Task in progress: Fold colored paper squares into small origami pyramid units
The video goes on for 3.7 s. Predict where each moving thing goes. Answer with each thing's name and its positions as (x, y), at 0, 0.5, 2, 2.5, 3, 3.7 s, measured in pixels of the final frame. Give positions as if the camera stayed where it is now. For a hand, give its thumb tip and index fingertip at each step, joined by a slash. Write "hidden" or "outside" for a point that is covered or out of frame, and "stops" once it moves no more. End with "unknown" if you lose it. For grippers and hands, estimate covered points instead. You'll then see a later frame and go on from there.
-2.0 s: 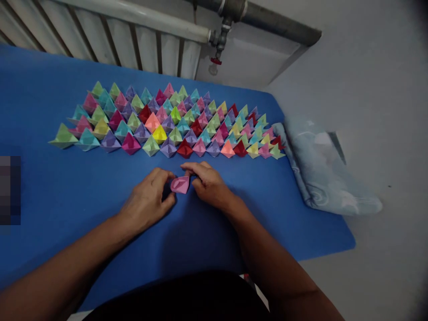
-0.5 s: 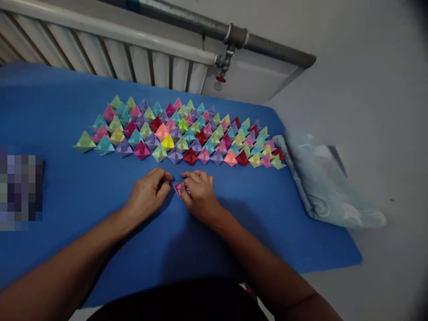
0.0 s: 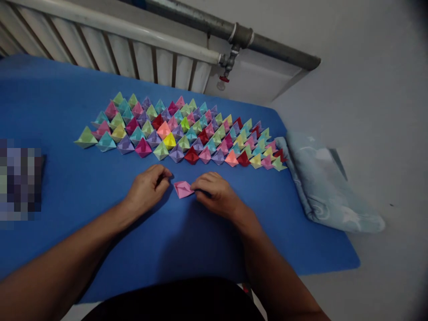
pink folded origami unit: (183, 189) (186, 186) (225, 112) stops
right hand: (198, 190)/(189, 193) (198, 190)/(193, 195) (229, 112)/(227, 115) (229, 114)/(226, 115) (231, 135)/(224, 135) (204, 199)/(195, 197)

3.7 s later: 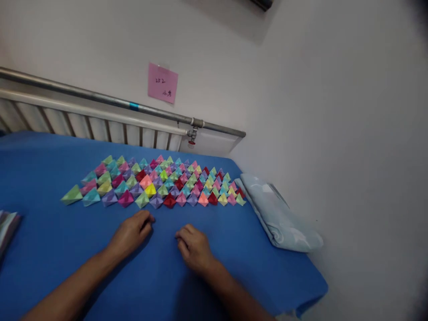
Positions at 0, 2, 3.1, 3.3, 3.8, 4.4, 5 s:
pale green paper square: hidden hidden (158, 312) (164, 313) (166, 309) (163, 280) (162, 291)
right hand: (182, 239)/(174, 238) (182, 241)/(174, 241) (189, 299)/(181, 311) (196, 302)/(185, 310) (200, 320)/(185, 317) (188, 281)/(189, 277) (193, 291)/(188, 275)

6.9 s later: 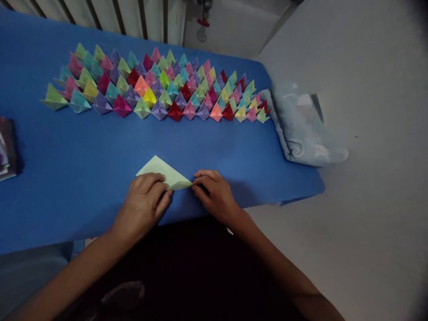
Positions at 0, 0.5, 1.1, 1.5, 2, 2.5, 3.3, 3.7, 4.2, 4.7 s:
pale green paper square: (164, 175) (164, 174) (165, 174) (165, 174) (165, 175) (162, 174) (171, 198) (177, 198) (176, 195) (178, 193)
left hand: (172, 191)/(169, 189) (172, 188)/(167, 190) (170, 185)/(166, 190) (169, 184)/(164, 188) (166, 185)/(162, 185) (169, 199)/(181, 191) (161, 191)/(156, 195) (155, 185)/(157, 180) (165, 187)/(169, 184) (166, 193)/(175, 190)
right hand: (193, 185)/(190, 186) (194, 184)/(192, 187) (194, 183)/(193, 188) (193, 183)/(195, 188) (195, 183)/(195, 184) (194, 187)/(186, 179) (175, 196)/(171, 162) (170, 183)/(164, 171) (172, 181)/(163, 173) (195, 198)/(187, 192)

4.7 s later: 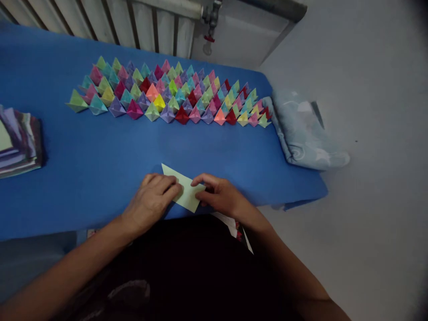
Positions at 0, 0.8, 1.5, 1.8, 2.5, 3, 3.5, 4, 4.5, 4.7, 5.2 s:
pale green paper square: (183, 189) (182, 187) (179, 181) (179, 181) (178, 180) (179, 179) (178, 181) (174, 185) (191, 121) (189, 93) (179, 108)
left hand: (172, 188)/(180, 187) (181, 200)/(181, 200) (177, 193)/(178, 196) (177, 191)/(176, 195) (173, 194)/(185, 185) (168, 198)/(190, 190) (167, 201)/(180, 196) (162, 191)/(167, 183) (186, 122)/(180, 128) (185, 87)/(178, 103) (175, 103)/(174, 109)
right hand: (199, 195)/(191, 189) (204, 192)/(195, 189) (201, 185)/(200, 187) (200, 184)/(202, 187) (200, 184)/(203, 187) (194, 184)/(196, 181) (198, 184)/(195, 176) (193, 190)/(195, 194) (200, 138)/(205, 144) (199, 114)/(202, 121) (203, 97)/(201, 102)

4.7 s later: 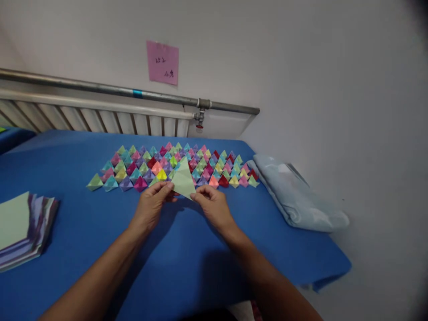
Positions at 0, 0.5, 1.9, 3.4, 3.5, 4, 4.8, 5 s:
pale green paper square: (183, 180) (176, 184) (188, 199) (176, 208) (176, 204) (178, 207) (176, 207) (176, 217)
left hand: (179, 182)/(175, 186) (173, 182)/(172, 184) (183, 192)/(180, 201) (178, 193)/(169, 201) (176, 191)/(170, 199) (180, 192)/(175, 201) (178, 191)/(173, 198) (180, 201)/(174, 208)
right hand: (191, 194)/(195, 198) (194, 178)/(194, 180) (190, 193)/(190, 181) (188, 203)/(177, 196) (192, 196)/(184, 188) (178, 205)/(181, 193) (179, 209)/(178, 190) (180, 221)/(176, 214)

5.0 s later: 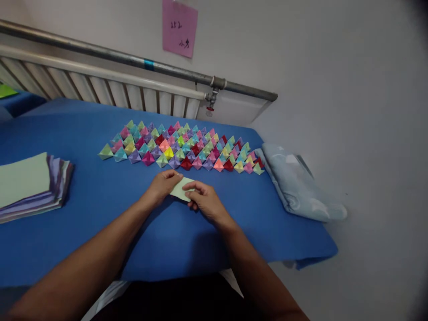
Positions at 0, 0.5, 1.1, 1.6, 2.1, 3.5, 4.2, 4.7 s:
pale green paper square: (182, 189) (183, 224) stops
left hand: (187, 175)/(180, 182) (177, 222)/(183, 222) (173, 237)/(180, 229) (173, 234)/(177, 229) (173, 230)/(174, 228) (171, 225)/(184, 223) (170, 234)/(179, 230) (172, 231)/(178, 225)
right hand: (186, 193)/(182, 187) (182, 229)/(178, 229) (193, 232)/(183, 224) (192, 230)/(185, 226) (191, 220)/(188, 221) (191, 215)/(194, 216) (190, 230)/(182, 228) (186, 232)/(181, 225)

